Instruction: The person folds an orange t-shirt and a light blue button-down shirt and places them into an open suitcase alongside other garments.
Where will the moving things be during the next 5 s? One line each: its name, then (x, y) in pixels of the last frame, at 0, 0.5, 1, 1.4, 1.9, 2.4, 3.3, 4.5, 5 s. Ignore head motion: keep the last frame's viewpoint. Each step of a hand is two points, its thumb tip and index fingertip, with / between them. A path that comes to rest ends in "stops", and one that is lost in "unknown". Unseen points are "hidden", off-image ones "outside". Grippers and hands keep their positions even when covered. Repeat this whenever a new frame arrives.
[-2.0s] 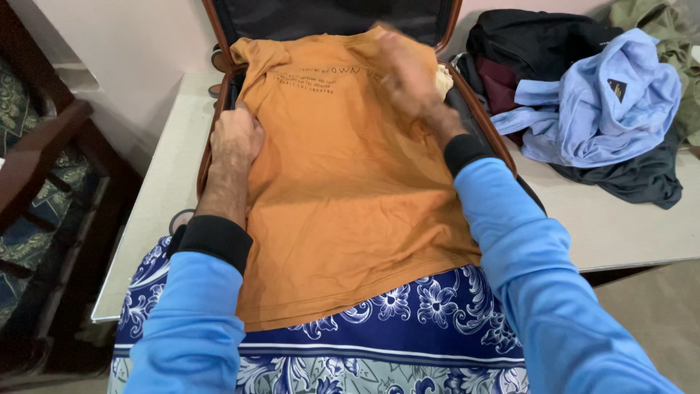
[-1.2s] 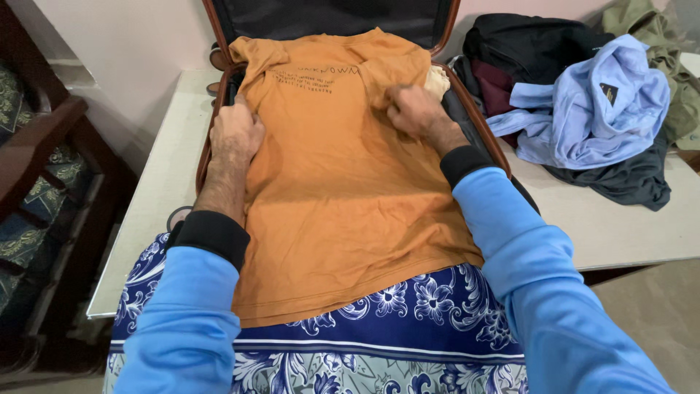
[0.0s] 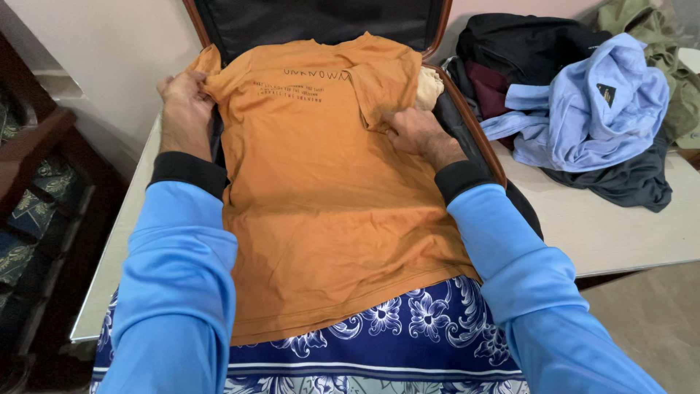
orange t-shirt: (326, 186) (326, 187) (329, 187) (327, 189) (328, 186) (328, 189) (319, 185) (333, 187) (286, 149)
left hand: (200, 77)/(177, 74) (187, 60)/(174, 48) (260, 88)/(269, 53) (267, 90)/(268, 71) (276, 96)/(281, 80) (232, 65)/(246, 59) (227, 41)/(237, 21) (255, 52)/(250, 30) (404, 41)/(401, 56)
right hand: (391, 133)/(388, 124) (389, 134)/(386, 124) (392, 137)/(385, 125) (391, 138)/(386, 127) (392, 135)/(385, 125) (367, 117)/(361, 105) (250, 127)/(240, 112) (406, 86)/(407, 59) (377, 94)/(371, 80)

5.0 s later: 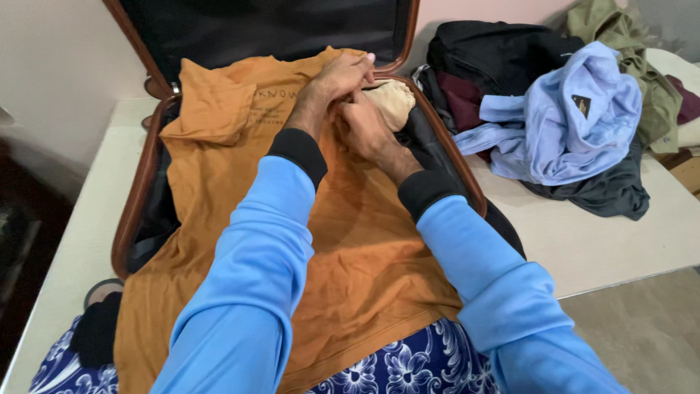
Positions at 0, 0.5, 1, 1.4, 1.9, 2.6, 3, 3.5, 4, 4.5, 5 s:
orange t-shirt: (246, 181) (255, 181) (251, 185) (310, 219) (264, 211) (263, 221) (265, 223) (263, 224) (263, 223) (260, 226) (261, 232)
left hand: (367, 61)/(366, 76) (336, 66)/(329, 37) (331, 83)/(311, 57) (351, 112)/(351, 104) (365, 147)/(363, 126) (376, 176)/(372, 170) (358, 169)/(355, 148) (361, 163)/(373, 144) (361, 163)/(362, 145) (361, 167)/(361, 150) (364, 167)/(365, 158)
right hand: (341, 119)/(333, 105) (364, 119)/(366, 99) (367, 136)/(379, 125) (356, 160)/(356, 152) (390, 180)/(391, 169) (403, 216)/(412, 209) (421, 231)/(424, 212) (430, 248)/(419, 203) (422, 243)/(409, 193) (428, 261)/(466, 251) (387, 292)/(395, 254)

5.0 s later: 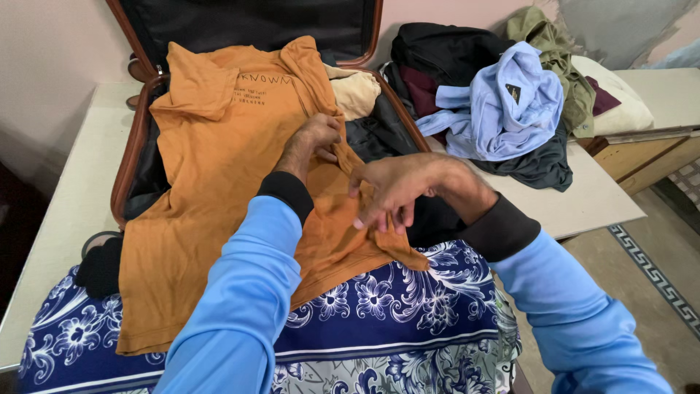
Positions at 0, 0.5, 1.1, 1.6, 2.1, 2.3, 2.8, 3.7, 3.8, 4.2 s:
orange t-shirt: (246, 186) (243, 186) (242, 185) (275, 180) (264, 154) (264, 160) (264, 165) (278, 150) stops
left hand: (339, 140)/(340, 133) (341, 139)/(338, 123) (339, 138)/(337, 126) (204, 70)/(205, 64) (175, 63)/(163, 50) (180, 69)/(166, 44) (178, 64)/(164, 38) (201, 50)/(200, 10) (215, 55)/(216, 21) (229, 53)/(242, 29)
right hand: (358, 218)/(365, 195) (365, 232)/(383, 232) (405, 275)/(411, 265) (272, 142)/(282, 148) (154, 199)/(148, 191) (147, 206)/(146, 196) (169, 195)/(178, 185) (233, 182)/(189, 161) (231, 182)/(191, 163) (223, 185)/(196, 168)

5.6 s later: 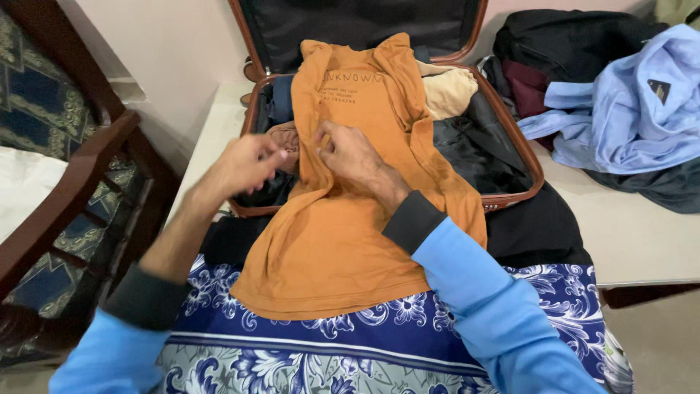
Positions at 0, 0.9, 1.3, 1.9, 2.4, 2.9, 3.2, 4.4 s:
orange t-shirt: (350, 195) (348, 196) (350, 195) (352, 199) (350, 199) (357, 197) (369, 186) (365, 165)
left hand: (284, 155)/(277, 162) (273, 231)/(259, 224) (284, 258)/(263, 246) (279, 243)/(258, 238) (289, 246)/(277, 226) (320, 294)/(328, 259) (258, 278)/(282, 256) (273, 217)/(270, 200)
right hand: (321, 153)/(321, 140) (330, 156)/(323, 137) (329, 158)/(324, 139) (329, 161)/(324, 141) (330, 164)/(324, 143) (326, 156)/(326, 137) (374, 133)/(367, 124) (486, 194)/(489, 175)

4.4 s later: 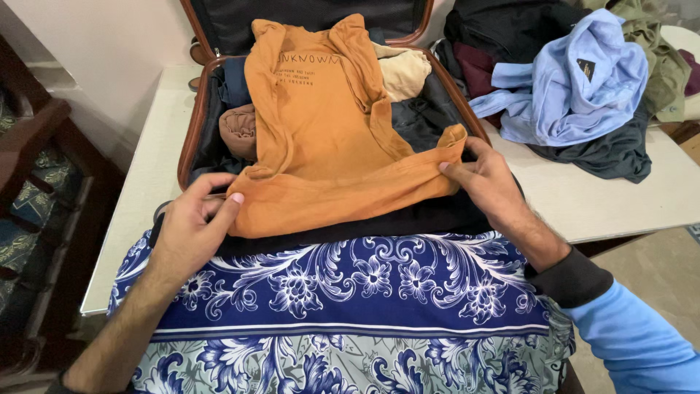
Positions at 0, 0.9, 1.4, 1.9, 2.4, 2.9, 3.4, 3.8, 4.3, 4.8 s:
orange t-shirt: (328, 142) (328, 129) (323, 121) (326, 117) (323, 115) (319, 108) (323, 108) (320, 110) (320, 109) (316, 105)
left hand: (239, 198)/(235, 183) (258, 193)/(255, 180) (255, 205)/(255, 185) (239, 186)/(244, 169) (252, 164)/(256, 158) (260, 188)/(252, 181) (253, 157)/(253, 154) (267, 168)/(264, 164) (278, 181)/(266, 171) (260, 176)/(265, 163)
right hand: (443, 163)/(445, 146) (424, 171)/(428, 158) (436, 178)/(429, 161) (443, 181)/(445, 164) (429, 150)/(426, 131) (423, 174)/(421, 161) (415, 141)/(420, 147) (396, 158)/(407, 153) (389, 167)/(395, 157) (394, 157)/(391, 149)

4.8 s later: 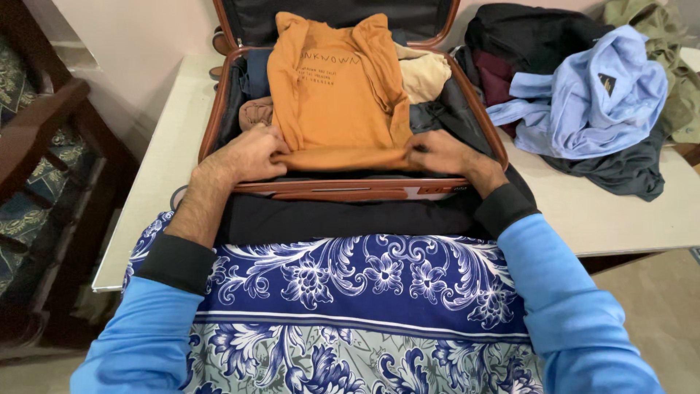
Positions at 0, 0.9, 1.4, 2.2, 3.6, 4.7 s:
left hand: (277, 167)/(283, 154) (286, 132)/(280, 110) (289, 131)/(277, 122) (428, 132)/(412, 118) (419, 117)/(417, 119) (414, 118)/(414, 120)
right hand: (410, 157)/(407, 149) (423, 100)/(433, 104) (408, 141)/(426, 133) (431, 127)/(440, 116) (421, 128)/(418, 120) (415, 133)/(416, 131)

